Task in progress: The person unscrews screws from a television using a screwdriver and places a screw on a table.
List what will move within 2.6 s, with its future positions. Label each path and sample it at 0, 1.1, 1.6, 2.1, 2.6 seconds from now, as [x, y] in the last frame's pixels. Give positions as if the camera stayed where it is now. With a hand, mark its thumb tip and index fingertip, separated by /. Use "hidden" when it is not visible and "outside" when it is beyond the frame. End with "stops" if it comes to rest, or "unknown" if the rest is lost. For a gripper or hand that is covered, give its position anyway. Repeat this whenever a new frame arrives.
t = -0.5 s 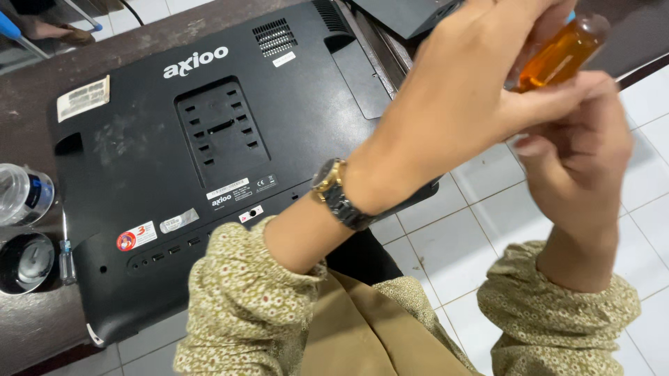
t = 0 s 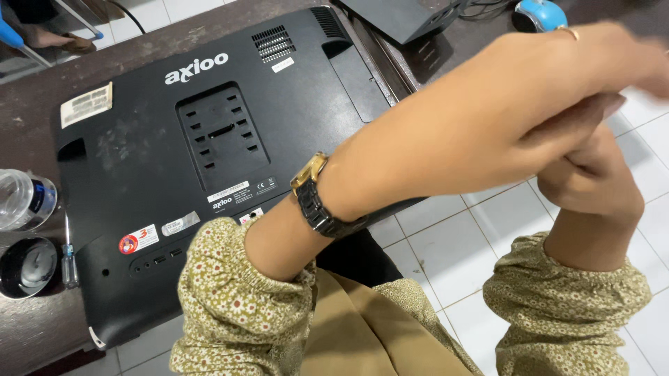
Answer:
orange-handled screwdriver: hidden [574, 63] [571, 62] [578, 55] [586, 86]
left hand: [598, 104]/[668, 95] [563, 76]/outside [515, 95]/[654, 3] [550, 85]/[597, 66] [562, 110]/[637, 64]
right hand: [531, 144]/[543, 122] [521, 132]/[537, 114] [532, 106]/[538, 103] [530, 115]/[530, 102] [498, 134]/[541, 145]

